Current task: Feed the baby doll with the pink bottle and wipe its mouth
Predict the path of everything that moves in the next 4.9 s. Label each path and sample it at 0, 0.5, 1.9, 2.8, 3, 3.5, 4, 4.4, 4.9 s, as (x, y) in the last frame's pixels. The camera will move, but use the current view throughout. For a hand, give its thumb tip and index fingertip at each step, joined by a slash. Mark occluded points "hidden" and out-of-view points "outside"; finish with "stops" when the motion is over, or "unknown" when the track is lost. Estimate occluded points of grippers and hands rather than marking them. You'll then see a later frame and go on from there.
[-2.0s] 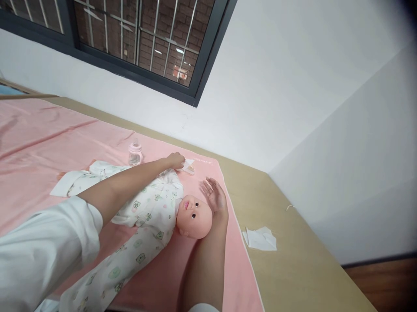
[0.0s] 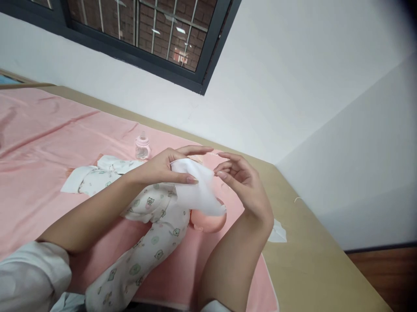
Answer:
white tissue: (199, 188) (188, 209) (195, 203) (196, 204) (196, 204) (194, 203) (194, 207) stops
left hand: (198, 183)/(197, 181) (199, 206)/(186, 201) (193, 191)/(195, 194) (182, 194)/(201, 202) (183, 192)/(201, 199) (188, 196)/(197, 203) (192, 202)/(190, 204) (193, 201)/(185, 202) (192, 198)/(190, 200)
right hand: (219, 171)/(218, 154) (227, 171)/(223, 164) (213, 177)/(212, 175) stops

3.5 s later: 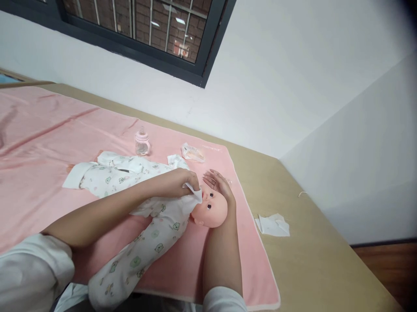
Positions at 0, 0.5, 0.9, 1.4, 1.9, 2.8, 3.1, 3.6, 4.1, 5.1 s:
white tissue: (193, 197) (193, 201) (191, 205) (191, 204) (193, 201) (194, 200) (195, 200) (190, 181) (182, 169) (196, 156)
left hand: (188, 190)/(197, 197) (192, 196)/(190, 199) (193, 195)/(185, 197) (192, 193)/(190, 195) (193, 188)/(193, 190) (186, 189)/(203, 197) (192, 188)/(202, 194) (189, 177)/(196, 179) (172, 161)/(182, 166) (136, 124)/(133, 112)
right hand: (214, 172)/(211, 170) (214, 172)/(212, 170) (213, 171)/(212, 170) (213, 172)/(212, 170) (213, 173)/(211, 170) (213, 172)/(211, 170) (213, 172)/(211, 170) (213, 173)/(211, 170) (225, 171)/(225, 164) (207, 153)/(198, 151)

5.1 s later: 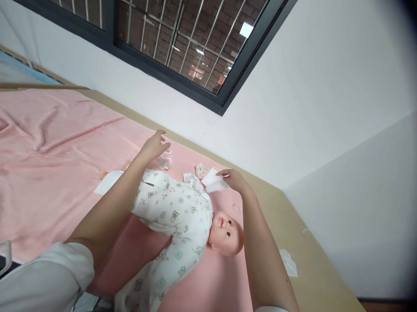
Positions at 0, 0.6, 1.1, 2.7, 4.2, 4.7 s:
white tissue: (214, 180) (207, 169) stops
pink baby bottle: (164, 157) (165, 157) (165, 158) (162, 152) (202, 192) (200, 191)
clear bottle cap: (237, 208) (237, 208) (237, 208) hidden (238, 197) (233, 195)
left hand: (169, 145)/(166, 133) (166, 155)/(159, 143) (166, 159)/(161, 146) (168, 157)/(164, 146) (201, 200)/(218, 181) (199, 197)/(216, 180)
right hand: (226, 180)/(217, 176) (215, 174)/(212, 164) (224, 178)/(221, 172) unknown

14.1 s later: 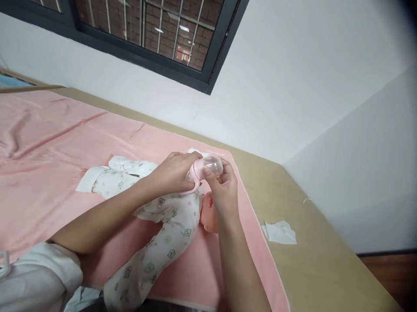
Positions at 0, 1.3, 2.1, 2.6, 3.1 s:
pink baby bottle: (195, 172) (196, 179) (177, 150) (157, 144) (153, 146)
clear bottle cap: (214, 166) (216, 173) (251, 172) (239, 189) (240, 191)
left hand: (194, 178)/(203, 163) (188, 183)/(199, 178) (178, 160)/(179, 146) (163, 154)/(159, 138) (156, 155)/(149, 141)
right hand: (205, 167)/(211, 158) (205, 169)/(217, 171) (242, 171)/(253, 169) (232, 185)/(243, 185) (235, 185)/(242, 186)

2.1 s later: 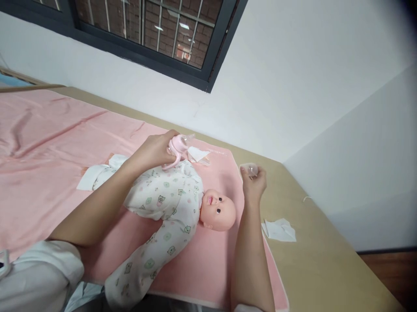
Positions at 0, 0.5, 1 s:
pink baby bottle: (177, 148) (157, 143) (153, 144)
clear bottle cap: (251, 170) (239, 187) (240, 189)
left hand: (178, 158)/(179, 144) (163, 152)/(159, 136) (156, 154)/(149, 139)
right hand: (241, 169)/(253, 167) (233, 183)/(243, 183) (235, 183)/(242, 184)

